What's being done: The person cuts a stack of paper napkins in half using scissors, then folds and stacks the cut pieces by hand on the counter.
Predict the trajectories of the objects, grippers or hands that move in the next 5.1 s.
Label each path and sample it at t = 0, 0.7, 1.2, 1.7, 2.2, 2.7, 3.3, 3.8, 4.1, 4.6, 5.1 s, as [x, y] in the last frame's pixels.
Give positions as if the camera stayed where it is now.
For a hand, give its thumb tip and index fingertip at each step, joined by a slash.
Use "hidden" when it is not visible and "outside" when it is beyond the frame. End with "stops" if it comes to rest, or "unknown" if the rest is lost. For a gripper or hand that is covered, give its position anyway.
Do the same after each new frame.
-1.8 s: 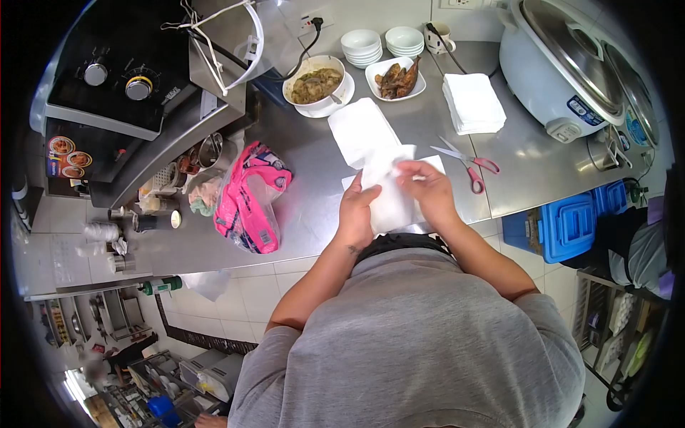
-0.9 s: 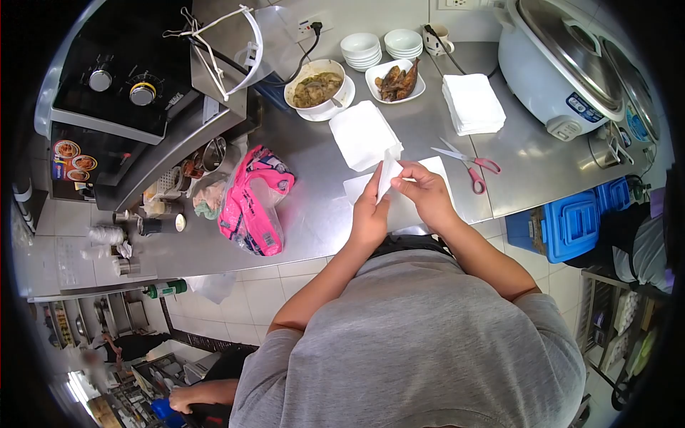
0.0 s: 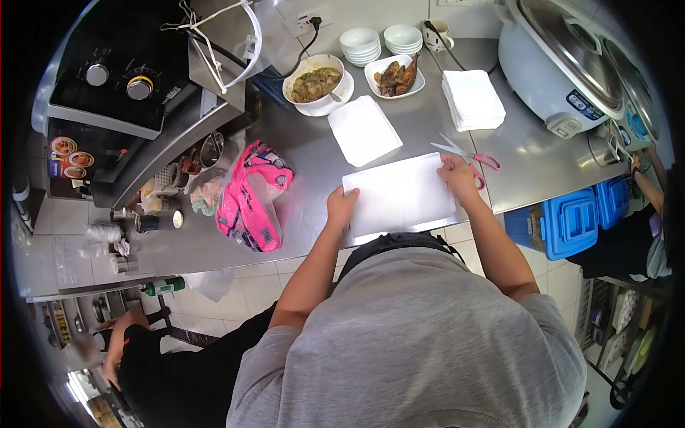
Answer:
left hand: [357, 191]/[356, 188] [359, 188]/[354, 188] [360, 190]/[351, 194] [397, 201]/[383, 174] unknown
right hand: [439, 170]/[441, 161] [440, 166]/[445, 153] [399, 189]/[403, 164] [399, 189]/[404, 163] [618, 290]/[586, 302] [582, 376]/[604, 373] [564, 356]/[533, 376] [466, 275]/[464, 274] [472, 250]/[472, 246] [581, 211]/[586, 180] [523, 230]/[526, 192]

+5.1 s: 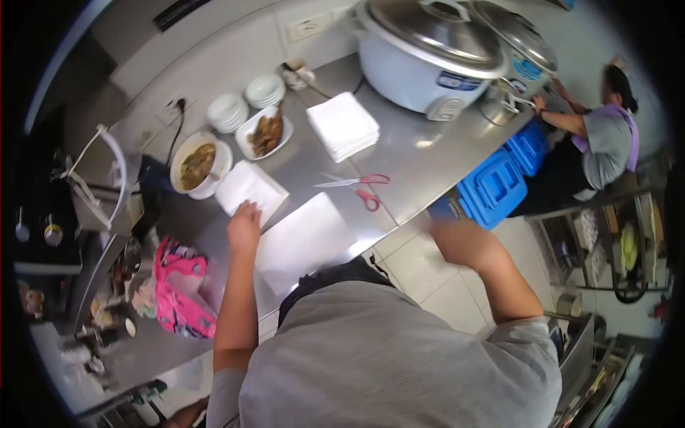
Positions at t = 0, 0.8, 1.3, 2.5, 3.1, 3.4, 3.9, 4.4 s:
white paper napkin: [252, 193] [245, 195] [243, 198] [266, 219] [284, 262] [303, 242] [301, 244] [292, 249]
left hand: [258, 212]/[254, 205] [249, 212]/[250, 211] [243, 208]/[245, 210] [227, 251]/[224, 248] [247, 252]/[244, 243] [262, 257]/[259, 246] [257, 253]/[252, 246] [253, 240]/[238, 227]
right hand: [415, 244]/[407, 204] [423, 249]/[420, 224] [391, 214]/[408, 219] [420, 134]/[342, 136] [329, 217]/[327, 208] [325, 208]/[322, 199] [324, 208]/[325, 193] [305, 241]/[294, 217]

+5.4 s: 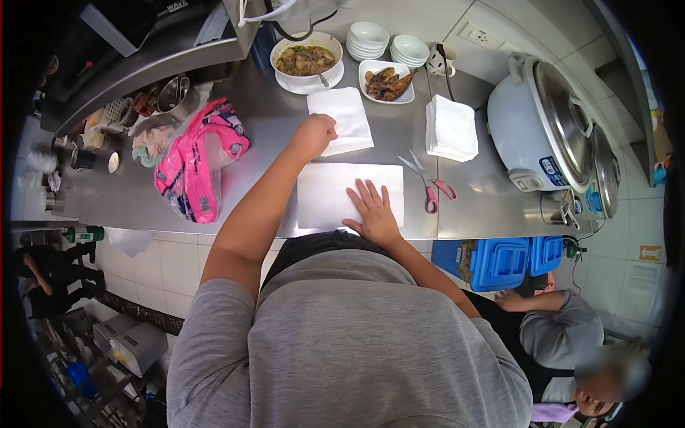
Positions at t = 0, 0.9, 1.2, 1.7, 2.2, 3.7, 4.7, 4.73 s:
pink-handled scissors: [428, 181] [428, 181] [428, 181] [428, 181] [428, 181] [428, 181] [445, 224] [447, 225]
stack of unfolded white napkins: [350, 196] [350, 196] [350, 196] [350, 196] [350, 196] [360, 194] [376, 210] [374, 209]
white paper napkin: [340, 120] [356, 204] [353, 193] [351, 195] [345, 191] hidden hidden hidden
left hand: [333, 134]/[332, 126] [311, 170]/[317, 176] [315, 177]/[309, 165] [310, 185]/[303, 173] [326, 185]/[324, 160] [353, 222]/[362, 203] [369, 252]/[378, 244] [367, 249]/[374, 239]
right hand: [345, 222]/[351, 190] [392, 193]/[391, 186] [391, 188]/[396, 177] [392, 182]/[403, 166] [375, 181]/[386, 157] [382, 215]/[384, 215] [438, 232]/[445, 222] [437, 234]/[445, 225]

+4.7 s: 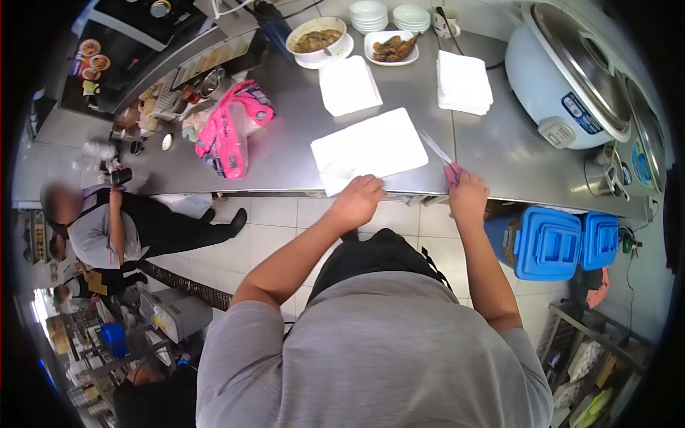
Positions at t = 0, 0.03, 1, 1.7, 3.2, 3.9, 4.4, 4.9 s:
pink-handled scissors: [449, 165] [451, 166] [457, 213] [387, 218] [384, 214] [386, 204] [391, 210] [413, 216]
stack of unfolded white napkins: [369, 150] [368, 149] [364, 166] [365, 172] [365, 170] [367, 170] [370, 181] [359, 182]
left hand: [373, 199]/[383, 191] [371, 196]/[380, 186] [385, 225]/[372, 197] [369, 193]/[367, 193] [374, 190]/[371, 191] [379, 193]/[376, 195] [348, 140]/[330, 131] [362, 165]/[396, 135]
right hand: [454, 185]/[462, 175] [455, 188]/[463, 178] [443, 240]/[448, 220] [380, 236]/[382, 229] [371, 230]/[386, 232] [375, 219]/[389, 221] [386, 233]/[397, 232] [406, 250]/[412, 235]

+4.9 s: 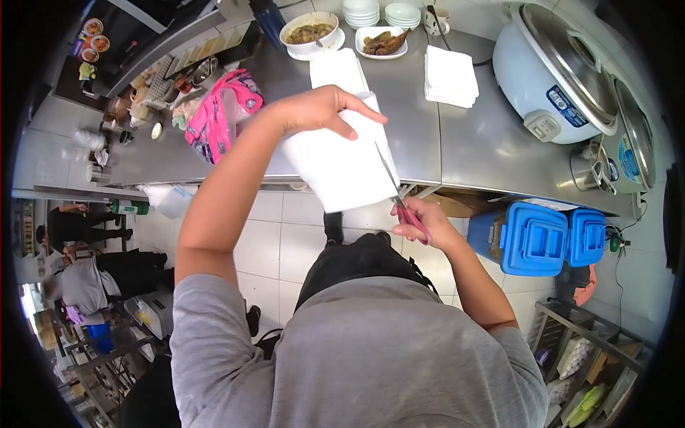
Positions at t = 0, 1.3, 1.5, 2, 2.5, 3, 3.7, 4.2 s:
pink-handled scissors: [398, 198] [409, 200] [411, 197] [407, 191] [413, 199] [396, 185] [415, 129] [415, 129]
stack of unfolded white napkins: [345, 155] [399, 168] [413, 160] [425, 161] [460, 201] [433, 180] [190, 137] [212, 114]
left hand: [348, 142]/[382, 115] [360, 154]/[426, 115] [382, 144]/[431, 113] [389, 159]/[434, 117] [426, 202]/[474, 144] [398, 195]/[450, 134] [227, 131]/[275, 82] [207, 88]/[237, 21]
right hand: [391, 230]/[397, 217] [392, 250]/[397, 208] [394, 252]/[395, 195] [394, 253]/[408, 179] [406, 272]/[406, 207] [386, 248]/[385, 192] [386, 99]/[400, 78] [345, 35]/[354, 26]

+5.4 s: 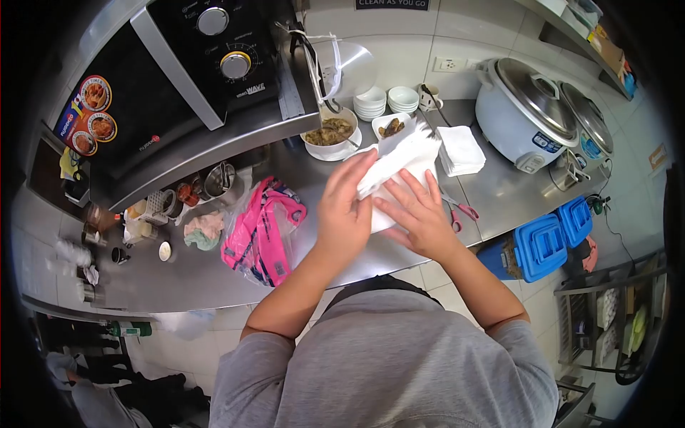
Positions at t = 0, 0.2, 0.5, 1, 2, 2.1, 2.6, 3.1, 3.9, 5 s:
stack of unfolded white napkins: [399, 166] [391, 207] [383, 207] [382, 226] [411, 231] [429, 234] [429, 235] [415, 225] [415, 205] [458, 146]
left hand: [365, 193]/[373, 155] [359, 222]/[395, 189] [335, 196]/[347, 179] [380, 228]/[368, 219] [407, 241]/[395, 234] [400, 237]/[388, 230] [403, 233]/[408, 224] [400, 226]/[407, 221] [363, 219]/[401, 213] [443, 133]/[431, 147]
right hand: [392, 225]/[384, 198] [387, 228]/[392, 175] [407, 197]/[404, 186] [397, 225]/[392, 216] [423, 231]/[413, 219] [436, 223]/[422, 215] [432, 184]/[412, 205] [420, 189]/[407, 199] [423, 207]/[419, 198] [473, 122]/[467, 133]

